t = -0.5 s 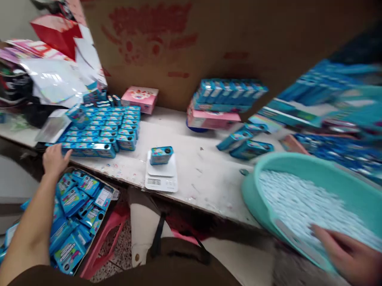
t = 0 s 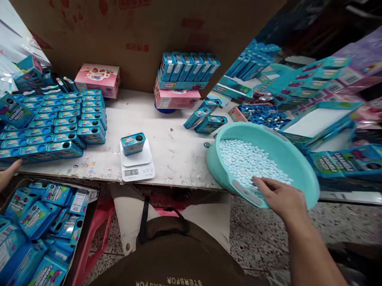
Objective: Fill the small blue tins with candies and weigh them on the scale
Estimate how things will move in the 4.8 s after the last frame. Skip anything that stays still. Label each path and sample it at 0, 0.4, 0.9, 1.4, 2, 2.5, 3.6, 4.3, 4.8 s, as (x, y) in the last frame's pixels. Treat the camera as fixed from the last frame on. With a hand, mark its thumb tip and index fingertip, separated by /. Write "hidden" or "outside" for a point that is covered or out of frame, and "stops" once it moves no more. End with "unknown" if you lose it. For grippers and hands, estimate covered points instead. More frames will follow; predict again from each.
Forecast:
small blue candy tin: (133, 144) (133, 144) (131, 140) (118, 139) (92, 170) (105, 165) (269, 130) (211, 125) (89, 175)

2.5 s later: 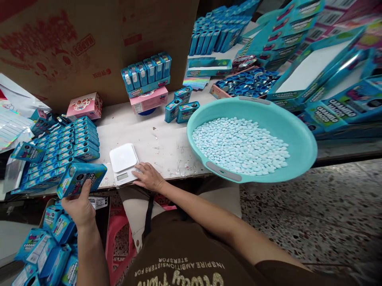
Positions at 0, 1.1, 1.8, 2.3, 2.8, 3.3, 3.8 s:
small blue candy tin: (82, 179) (215, 113) (146, 130) (77, 188) (114, 156) (118, 157) (118, 157)
left hand: (91, 178)/(77, 176) (207, 117)/(219, 106) (157, 135)/(145, 129) (86, 187)/(74, 184) (119, 159)/(112, 155) (94, 174)/(93, 171) (88, 184)/(94, 181)
right hand: (134, 182)/(132, 173) (154, 174)/(152, 166) (154, 177)/(151, 169) (139, 184)/(135, 174) (143, 181)/(141, 171) stops

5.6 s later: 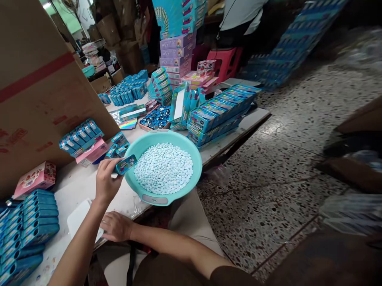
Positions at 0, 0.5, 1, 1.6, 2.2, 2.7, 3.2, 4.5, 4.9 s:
small blue candy tin: (125, 164) (112, 169) (63, 226) (73, 228) stops
left hand: (122, 169)/(124, 159) (114, 175)/(105, 167) (67, 227)/(55, 225) (43, 261)/(52, 253) (51, 266)/(60, 259) (57, 259)/(66, 253) (61, 262)/(68, 257) (67, 260)/(75, 257) (66, 259)/(74, 256)
right hand: (101, 238)/(102, 226) (102, 238)/(102, 226) (105, 239)/(102, 230) (107, 241)/(104, 232) (106, 243)/(103, 233) (150, 181)/(150, 176) (141, 173)/(144, 174) (156, 182)/(160, 182) (157, 185)/(162, 185)

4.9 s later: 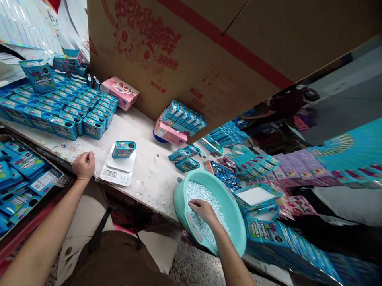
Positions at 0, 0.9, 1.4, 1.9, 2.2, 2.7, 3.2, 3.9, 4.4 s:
small blue candy tin: (124, 149) (124, 149) (124, 149) (124, 149) (124, 149) (128, 147) (88, 129) (96, 127) (96, 127)
small blue candy tin: (178, 155) (178, 155) (178, 155) (178, 155) (178, 155) (178, 155) (178, 155) (178, 155) (181, 146)
left hand: (92, 153)/(93, 156) (91, 154)/(93, 158) (92, 154)/(94, 158) (92, 152)/(94, 155) (92, 152)/(93, 156) (130, 153)/(131, 140) (87, 135)/(91, 127) (157, 150)/(159, 137) (183, 149)/(189, 142)
right hand: (189, 203)/(190, 207) (134, 139)/(133, 139) (158, 164)/(156, 161) (153, 181)/(150, 179) (150, 178)/(147, 176) (142, 189)/(141, 184) (142, 186)/(141, 181) (144, 185)/(144, 180) (222, 226)/(223, 217)

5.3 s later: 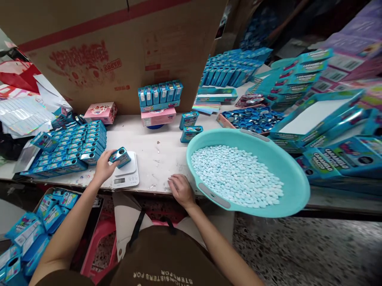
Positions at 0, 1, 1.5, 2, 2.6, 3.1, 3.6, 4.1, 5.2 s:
small blue candy tin: (120, 157) (121, 158) (121, 158) (121, 158) (174, 131) (198, 136) (192, 139) (132, 149) (118, 158)
left hand: (119, 160)/(118, 151) (100, 172)/(96, 167) (100, 188)/(99, 187) (105, 179)/(102, 176) (175, 139)/(170, 127) (200, 139)/(201, 130) (196, 144)/(194, 134) (137, 153)/(131, 146) (99, 183)/(96, 182)

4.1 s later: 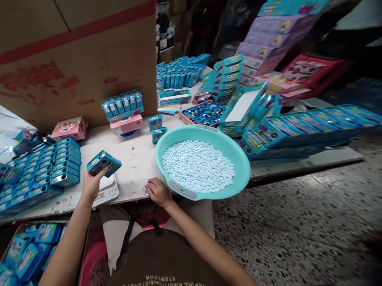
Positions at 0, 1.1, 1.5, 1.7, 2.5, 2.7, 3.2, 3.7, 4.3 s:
small blue candy tin: (104, 164) (94, 176) (94, 176) (94, 176) (95, 178) (94, 178) (66, 199) (63, 207) (72, 200)
left hand: (108, 168)/(102, 163) (76, 209)/(73, 208) (78, 209)/(76, 209) (77, 208)/(76, 208) (98, 181)/(80, 172) (95, 181)/(83, 174) (63, 202)/(59, 195) (59, 211)/(56, 204) (66, 204)/(66, 195)
right hand: (147, 186)/(146, 188) (148, 190)/(146, 191) (148, 190)/(146, 191) (147, 190)/(146, 191) (148, 192)/(147, 192) (148, 192)/(147, 192) (147, 191)/(146, 191) (146, 193)/(146, 192) (148, 195)/(147, 192)

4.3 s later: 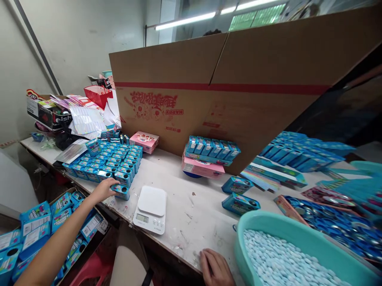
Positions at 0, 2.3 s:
left hand: (117, 192)/(121, 184) (139, 156)/(136, 157)

